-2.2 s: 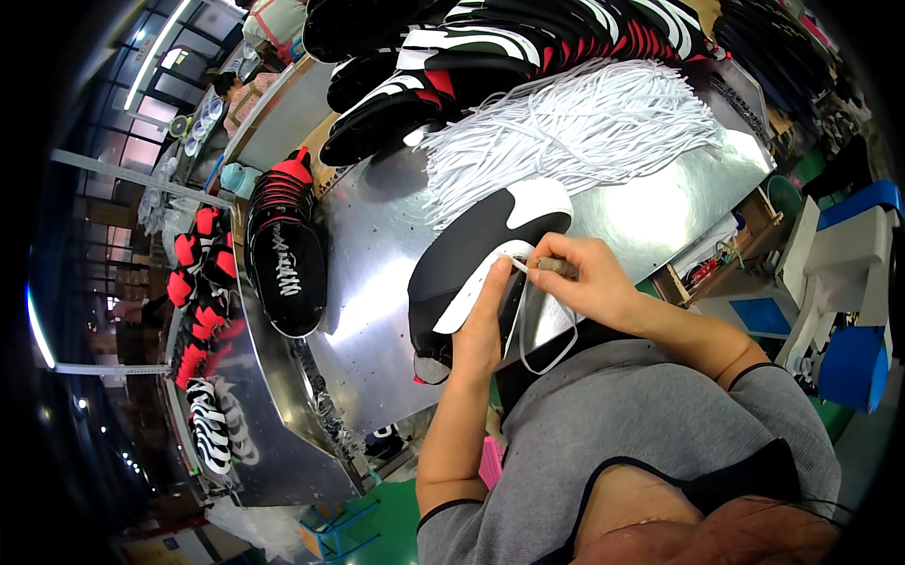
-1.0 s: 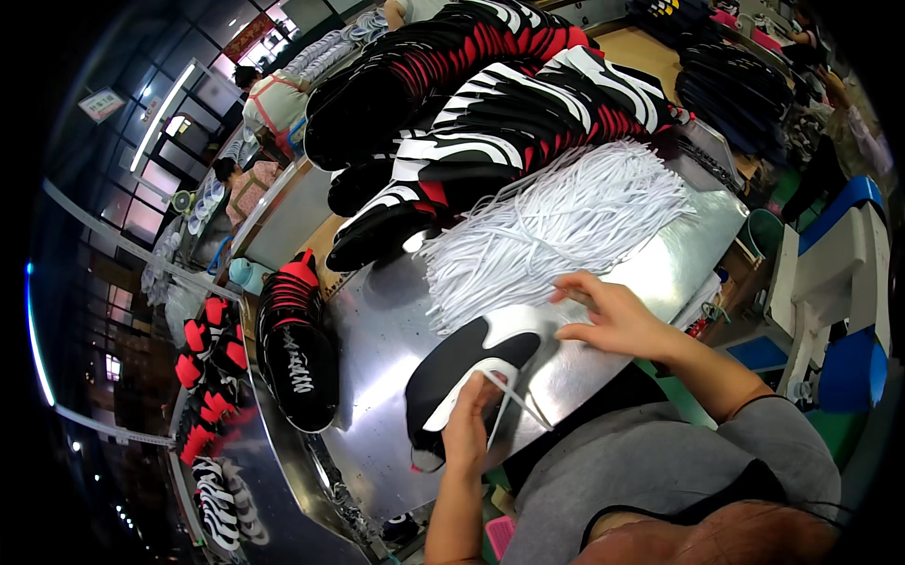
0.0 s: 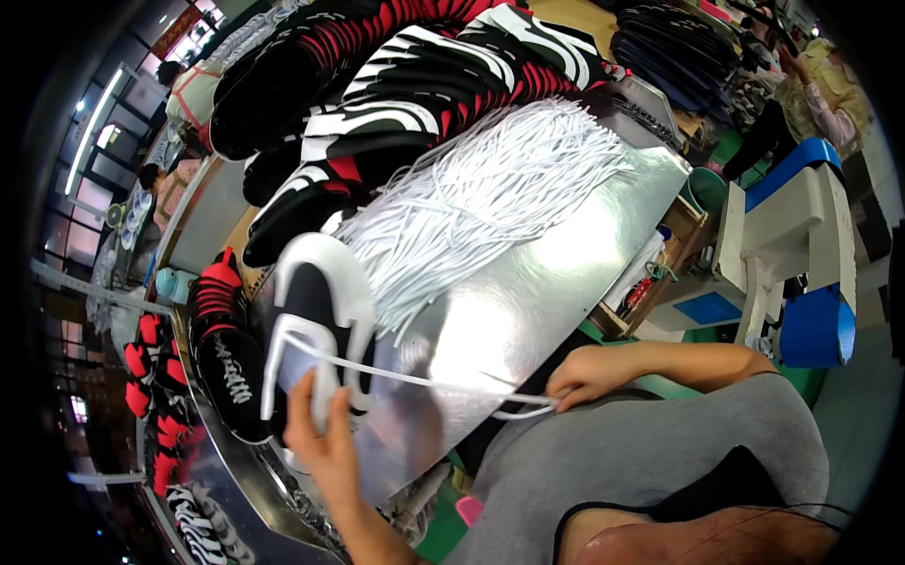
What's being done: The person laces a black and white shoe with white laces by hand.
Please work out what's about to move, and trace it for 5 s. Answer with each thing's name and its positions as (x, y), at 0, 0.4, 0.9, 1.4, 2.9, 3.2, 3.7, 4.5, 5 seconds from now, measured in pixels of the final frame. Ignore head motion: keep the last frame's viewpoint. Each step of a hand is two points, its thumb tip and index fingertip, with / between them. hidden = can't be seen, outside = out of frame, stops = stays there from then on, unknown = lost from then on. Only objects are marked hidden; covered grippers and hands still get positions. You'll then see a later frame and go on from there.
black and white shoe upper: (320, 325) (424, 361) (428, 361) (433, 355) (438, 358) (440, 358) (435, 380) (400, 346) (414, 352)
white shoelace: (424, 383) (496, 345) (466, 338) (446, 335) (454, 338) (457, 332) (513, 342) (474, 386) (471, 374)
small lacing awl: (502, 297) (507, 313) (459, 302) (481, 355) (479, 353) (500, 314) (540, 236) (477, 281) (480, 288)
left hand: (340, 391)/(322, 374) (454, 389)/(441, 369) (466, 355)/(453, 372) (455, 354)/(445, 368) (456, 365)/(451, 363) (463, 370)/(462, 355) (459, 407)/(471, 383) (440, 356)/(449, 365) (424, 350)/(427, 346)
right hand: (558, 411)/(559, 398) (487, 342)/(484, 338) (450, 317)/(448, 302) (485, 358)/(492, 351) (487, 355)/(492, 347) (487, 360)/(489, 349) (515, 269)/(513, 263) (455, 318)/(468, 286) (459, 316)/(479, 299)

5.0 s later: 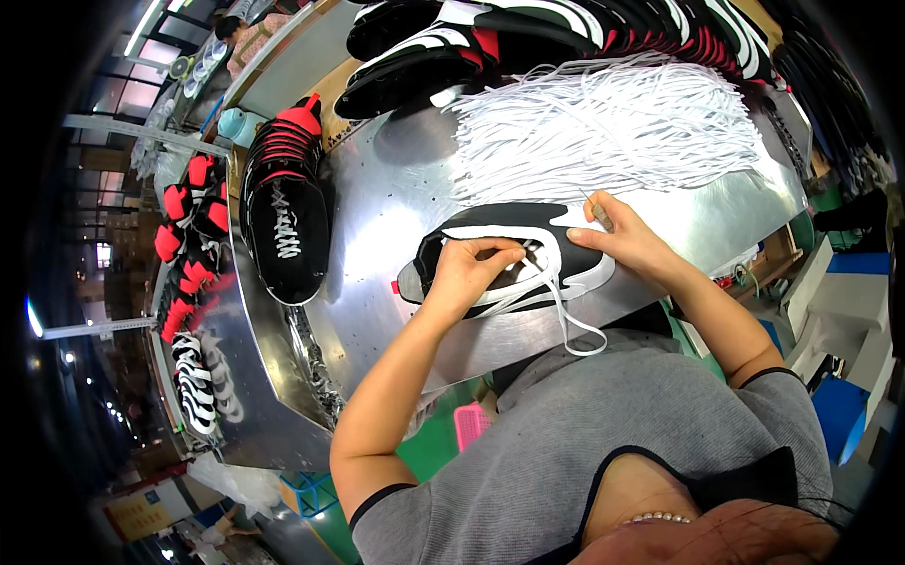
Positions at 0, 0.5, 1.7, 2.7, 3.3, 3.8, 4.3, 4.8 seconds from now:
black and white shoe upper: (506, 254) (510, 266) (545, 246) (543, 259) (535, 251) (543, 265) (542, 280) (544, 255)
white shoelace: (556, 297) (548, 314) (589, 252) (587, 283) (590, 292) (562, 283) (495, 278) (569, 261)
left hand: (516, 255)/(519, 252) (488, 266)/(485, 265) (535, 257)/(526, 251) (559, 252)/(559, 264) (563, 248)/(564, 267) (557, 249)/(540, 236) (393, 355)/(375, 361) (554, 291)/(539, 279)
right hand: (570, 235)/(592, 225) (571, 252)/(591, 238) (585, 233)/(581, 232) (587, 252)/(589, 247) (571, 238)/(558, 204) (566, 212)/(557, 203) (560, 209)/(559, 197) (590, 292)/(588, 278)

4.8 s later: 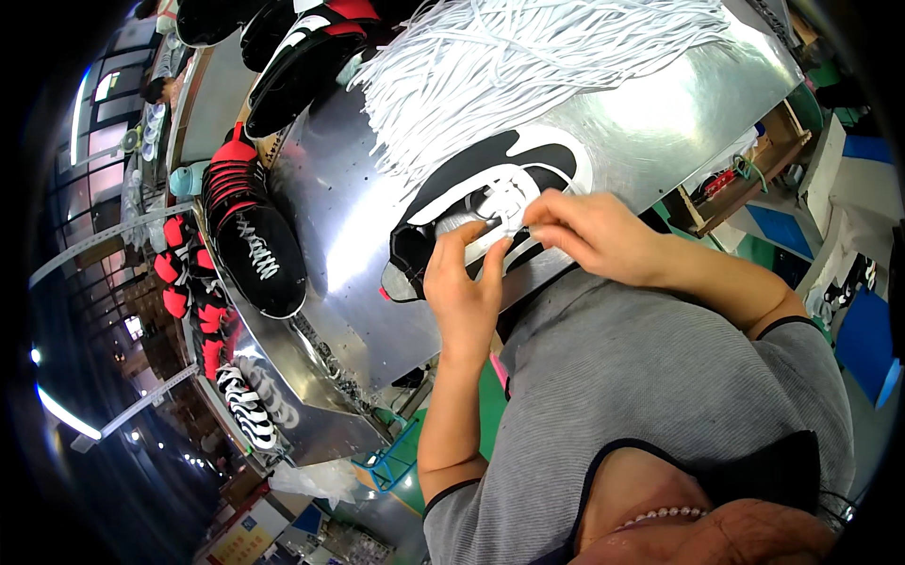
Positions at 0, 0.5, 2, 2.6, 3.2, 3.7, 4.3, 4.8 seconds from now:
black and white shoe upper: (481, 205) (470, 207) (497, 232) (494, 250) (496, 227) (491, 221) (497, 224) (497, 225)
white shoelace: (505, 205) (498, 190) (539, 271) (529, 252) (527, 253) (524, 237) (530, 249) (537, 253)
small lacing awl: hidden (507, 229) (527, 244) (509, 196) (509, 228) (527, 204) hidden hidden
left hand: (504, 240)/(481, 232) (505, 243)/(493, 234) (523, 275)/(515, 276) (497, 239)/(460, 220) (502, 240)/(475, 222) (501, 226)/(464, 207) (508, 234)/(478, 227) (507, 237)/(476, 227)
right hand: (538, 234)/(534, 217) (517, 233)/(521, 221) (529, 258)/(521, 243) (492, 223)/(491, 223) (520, 235)/(525, 225) (529, 213)/(541, 201) (535, 229)/(540, 219) (536, 232)/(539, 220)

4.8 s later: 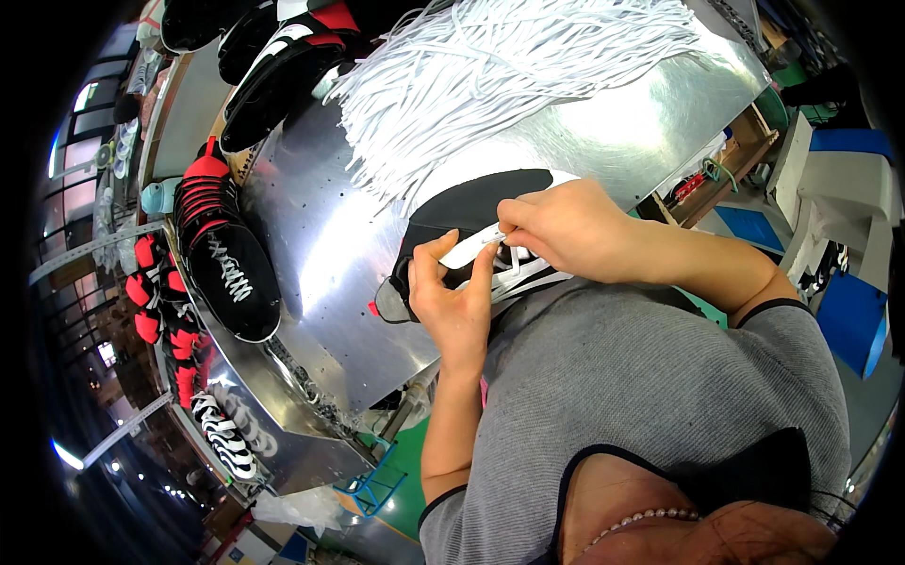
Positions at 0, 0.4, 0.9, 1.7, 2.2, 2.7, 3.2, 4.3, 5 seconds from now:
black and white shoe upper: (478, 237) (466, 216) (460, 215) (472, 189) (464, 201) (461, 208) (474, 199) (457, 224) (486, 224)
white shoelace: (520, 263) (491, 217) (464, 222) (506, 201) (498, 196) (491, 193) (495, 177) (512, 254) (507, 222)
small lacing awl: hidden hidden (519, 165) (565, 206) (545, 194) (510, 160) (536, 205) hidden hidden
left hand: (488, 248)/(456, 240) (455, 230)/(425, 206) (397, 275)/(375, 239) (493, 225)/(474, 216) (484, 224)/(473, 213) (499, 233)/(482, 218) (504, 222)/(477, 221) (494, 255)/(490, 255) (508, 257)/(489, 241)
right hand: (518, 242)/(521, 229) (509, 199)/(504, 181) (517, 195)/(522, 168) (537, 218)/(533, 209) (523, 211)/(520, 209) (487, 174)/(485, 167) (535, 208)/(538, 200) (522, 235)/(502, 224) outside

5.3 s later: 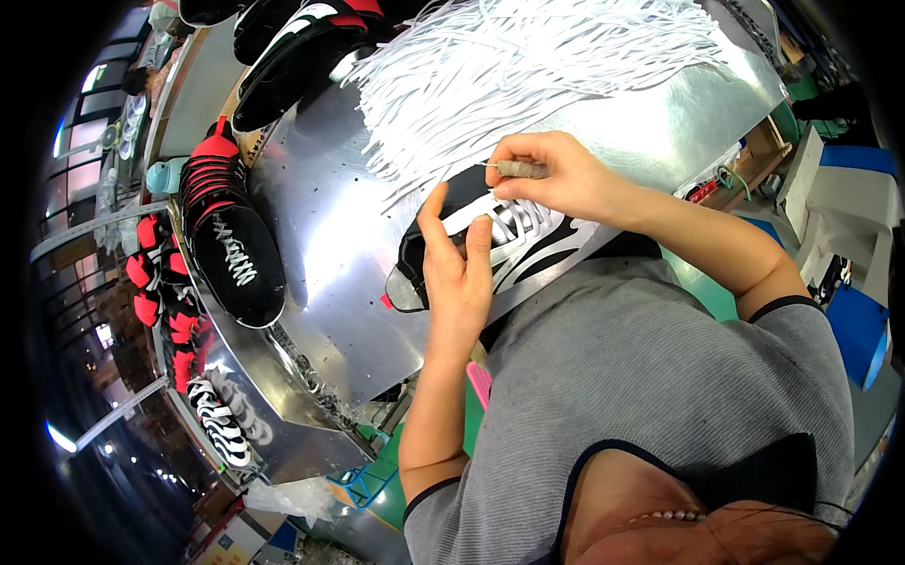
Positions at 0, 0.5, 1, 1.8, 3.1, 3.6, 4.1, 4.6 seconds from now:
black and white shoe upper: (495, 233) (497, 220) (491, 212) (504, 227) (499, 191) (493, 202) (483, 211) (489, 205)
white shoelace: (520, 219) (527, 215) (512, 244) (534, 230) (500, 207) (499, 191) (495, 200) (507, 202)
small lacing awl: (518, 169) (535, 183) (535, 177) (536, 168) (531, 279) (541, 222) (539, 211) (535, 229)
left hand: (491, 217)/(442, 188) (501, 209)/(457, 199) (484, 218)/(465, 204) (504, 245)/(454, 200) (452, 181)/(425, 173) (497, 247)/(484, 232) (505, 237)/(486, 230) (512, 241)/(496, 230)
right hand: (499, 191)/(495, 184) (531, 191)/(536, 186) (506, 214)/(499, 199) (526, 181)/(515, 164) (539, 290)/(529, 282) (519, 235)/(526, 227) (518, 224)/(521, 205) (539, 233)/(548, 226)

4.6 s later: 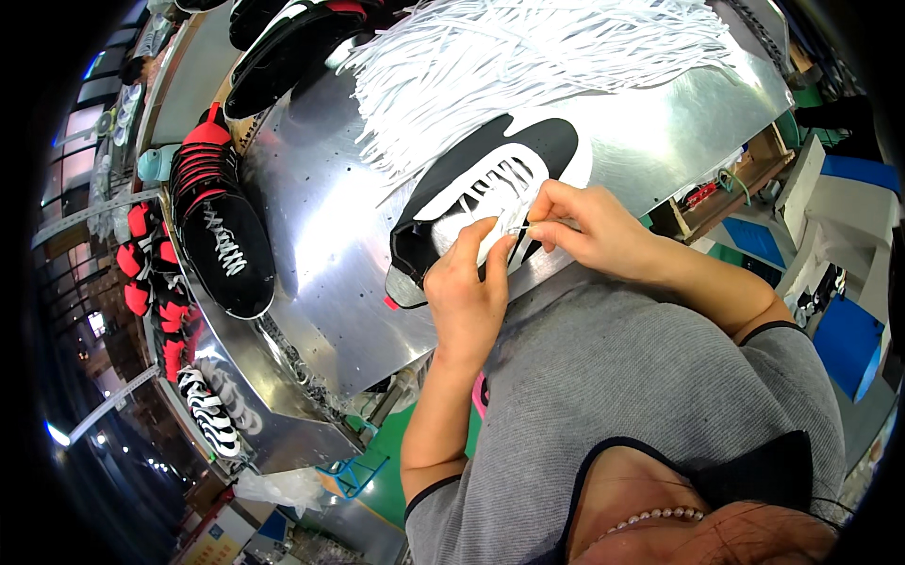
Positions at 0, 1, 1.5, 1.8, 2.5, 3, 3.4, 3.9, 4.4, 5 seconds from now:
black and white shoe upper: (484, 201) (496, 200) (519, 221) (518, 236) (538, 243) (514, 257) (307, 350) (228, 263) stops
white shoelace: (502, 198) (520, 201) (553, 214) (559, 241) (561, 240) (540, 251) (333, 266) (222, 281) stops
small lacing awl: (530, 226) (545, 231) (560, 156) (547, 148) (533, 152) (539, 154) (438, 161) (457, 122) (476, 146) hidden
black and white shoe upper: (288, 54) (288, 54) (288, 54) (288, 54) (288, 54) (288, 54) (288, 54) (288, 54) (293, 59) (295, 147)
white shoelace: hidden hidden hidden hidden hidden hidden hidden (417, 134) (424, 188) (194, 37)
left hand: (506, 238)/(489, 226) (515, 242)/(501, 225) (534, 255)/(525, 240) (536, 288)/(519, 271) (527, 271)/(542, 259) (450, 323)/(427, 308) (301, 370)/(279, 330) (265, 215)/(242, 221) (272, 51)/(268, 31) (272, 201)/(258, 212)
right hand: (534, 230)/(543, 224) (541, 235)/(549, 233) (559, 173)/(558, 162) (541, 155)/(541, 143) (531, 159)/(531, 147) (518, 170)/(513, 155) (425, 181)/(422, 166) (447, 134)/(446, 126) (449, 163)/(448, 155) (315, 115)/(262, 113)

